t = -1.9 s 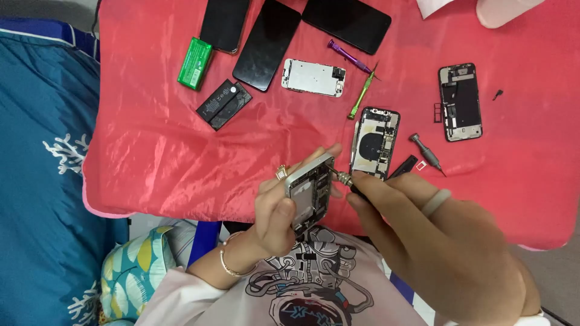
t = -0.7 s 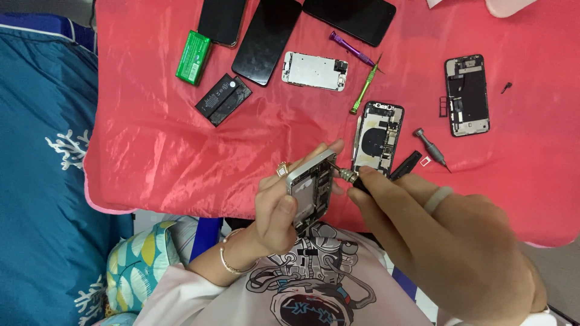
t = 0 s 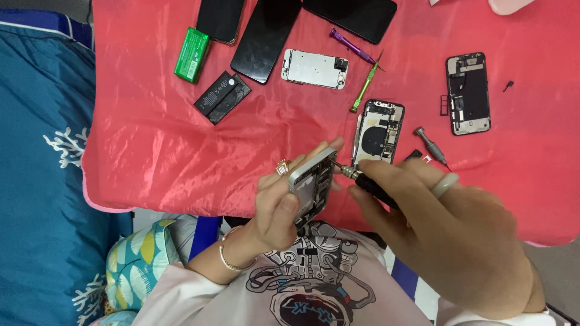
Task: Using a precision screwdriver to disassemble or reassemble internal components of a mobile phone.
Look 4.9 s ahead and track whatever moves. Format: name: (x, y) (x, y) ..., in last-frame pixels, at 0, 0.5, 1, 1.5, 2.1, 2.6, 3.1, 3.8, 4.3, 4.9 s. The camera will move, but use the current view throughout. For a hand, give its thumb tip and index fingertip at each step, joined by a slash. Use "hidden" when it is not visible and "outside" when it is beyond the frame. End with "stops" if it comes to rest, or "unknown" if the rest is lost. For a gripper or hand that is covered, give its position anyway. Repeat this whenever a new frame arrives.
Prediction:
small opened silver phone chassis: (313, 190) (310, 180) (312, 173) (311, 164) (313, 164) (315, 160) (278, 137) (295, 125) (314, 128) (319, 130)
black precision screwdriver with silver collar: (371, 187) (367, 176) (363, 169) (351, 160) (361, 157) (361, 150) (377, 120) (402, 127) (422, 146) (424, 148)
left hand: (292, 200)/(321, 147) (293, 186)/(318, 140) (297, 176)/(319, 132) (299, 169)/(316, 129) (308, 171)/(315, 133) (311, 162)/(317, 129) (262, 110)/(286, 113) (271, 90)/(308, 84) (286, 93)/(324, 79) (290, 93)/(340, 85)
right hand: (365, 190)/(372, 166) (365, 177)/(361, 165) (360, 175)/(364, 156) (354, 172)/(353, 143) (344, 160)/(346, 146) (344, 154)/(349, 137) (363, 122)/(366, 112) (390, 124)/(393, 116) (411, 139)/(412, 133) (411, 144)/(415, 135)

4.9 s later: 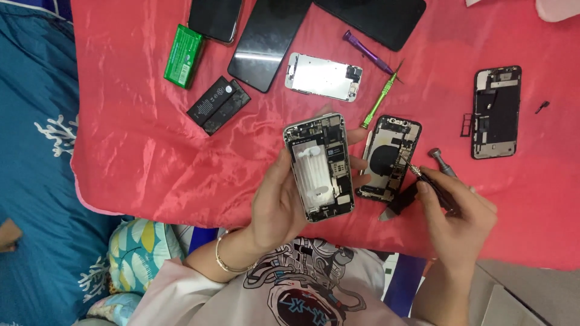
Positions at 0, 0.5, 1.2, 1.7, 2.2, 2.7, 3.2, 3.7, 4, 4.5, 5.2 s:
small opened silver phone chassis: (321, 168) (309, 158) (312, 145) stops
black precision screwdriver with silver collar: (436, 188) (456, 187) (442, 199) (417, 196) (402, 190) (401, 187) (395, 181) (397, 183) stops
left hand: (288, 147)/(348, 131) (298, 138)/(318, 130) (331, 163)/(330, 152) (370, 186)/(379, 182) (358, 187)/(373, 183) (353, 190)/(368, 183) stops
right hand: (423, 181)/(427, 172) (445, 178)/(449, 168) (426, 191)/(431, 189) (413, 193)/(417, 187) (400, 189)/(420, 207) (391, 194)/(412, 191) (422, 191)/(400, 176) (407, 189)/(399, 178) (411, 195)/(401, 181) (407, 190)/(406, 182) (413, 189)/(403, 181)

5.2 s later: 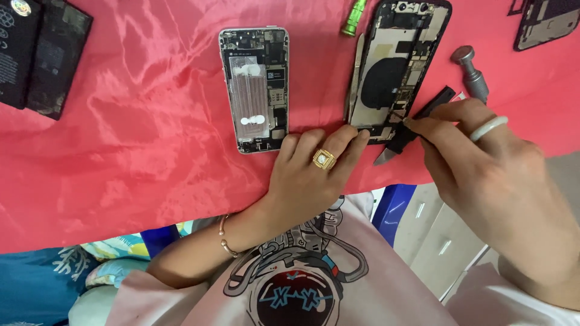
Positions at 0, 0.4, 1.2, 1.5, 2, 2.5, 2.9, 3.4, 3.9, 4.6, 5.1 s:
black precision screwdriver with silver collar: (411, 125) (442, 141) (421, 132) (420, 129) (411, 126) (431, 137) (451, 175) (438, 217) (435, 237) (431, 261) (422, 261)
left hand: (341, 148)/(362, 132) (343, 147)/(363, 133) (342, 145)/(362, 131) (340, 148)/(362, 132) (338, 149)/(361, 132) (338, 147)/(361, 134) (360, 173)/(357, 155) (354, 205)/(360, 185) (350, 220)/(362, 215) (345, 236)/(357, 231) (342, 245)/(348, 238)
right hand: (432, 133)/(416, 121) (445, 128)/(434, 126) (434, 134)/(415, 119) (430, 128)/(422, 117) (433, 137)/(412, 120) (425, 134)/(418, 121) (426, 166)/(432, 158) (410, 207)/(423, 197) (409, 223)/(427, 220) (408, 255)/(423, 245) (406, 258)/(415, 244)

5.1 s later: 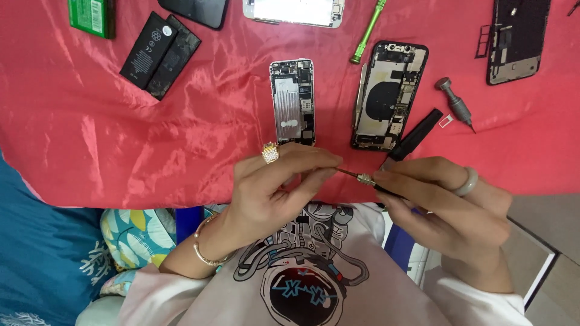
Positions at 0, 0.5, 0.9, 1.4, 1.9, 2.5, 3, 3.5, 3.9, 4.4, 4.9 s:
black precision screwdriver with silver collar: (390, 191) (391, 187) (395, 184) (398, 185) (395, 187) (377, 187) (363, 172) (348, 148) (340, 145) (346, 144) (347, 143)
left hand: (331, 171)/(335, 161) (332, 171)/(335, 160) (332, 170)/(336, 159) (335, 174)/(341, 167) (339, 181)/(345, 169) (322, 183)/(322, 174) (304, 173)/(303, 159) (285, 146)/(274, 127) (290, 145)/(274, 124) (282, 132)/(280, 120) (281, 120)/(279, 120)
right hand: (378, 190)/(384, 178) (380, 186)/(383, 174) (379, 176)/(382, 169) (386, 179)/(382, 167) (385, 177)/(374, 168) (362, 196)/(374, 168) (349, 180)/(355, 164) (333, 150)/(338, 140) (328, 145)/(331, 138) (329, 144)/(339, 137) (333, 146)/(338, 137)

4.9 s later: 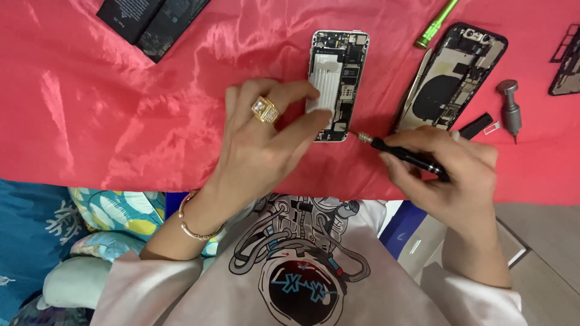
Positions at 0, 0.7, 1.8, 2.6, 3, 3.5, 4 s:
black precision screwdriver with silver collar: (401, 154) (383, 150) (341, 142) (347, 145) (352, 148) (358, 153) (388, 147)
left hand: (323, 114)/(323, 115) (312, 102)/(319, 105) (309, 114)/(312, 110) stops
right hand: (381, 154)/(391, 144) (371, 147)/(377, 136) (339, 152)/(357, 148) (342, 158)/(346, 132) (336, 162)/(341, 134) (350, 150)/(340, 143) (365, 138)/(368, 142)

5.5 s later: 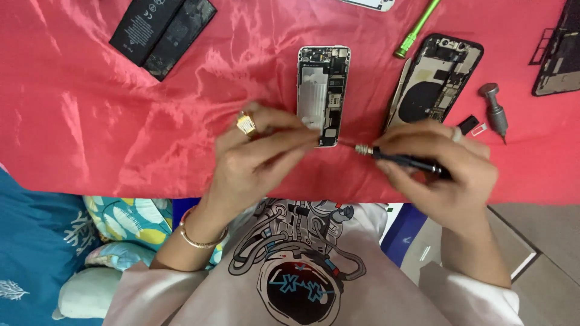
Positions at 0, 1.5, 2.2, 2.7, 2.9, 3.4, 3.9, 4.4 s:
black precision screwdriver with silver collar: (402, 160) (405, 196) (407, 188) (406, 190) (404, 187) (399, 166) (369, 150) (363, 149)
left hand: (314, 141)/(316, 133) (337, 184)/(338, 171) (345, 189)/(340, 175) (343, 188)/(338, 179) (342, 185)/(337, 176) (323, 156)/(313, 133) (308, 145)/(299, 120) (308, 142)/(297, 120)
right hand: (374, 165)/(388, 151) (382, 198)/(394, 186) (380, 195)/(391, 174) (385, 196)/(389, 176) (377, 197)/(386, 170) (379, 166)/(384, 155) (355, 150)/(358, 141) (353, 147)/(354, 141)

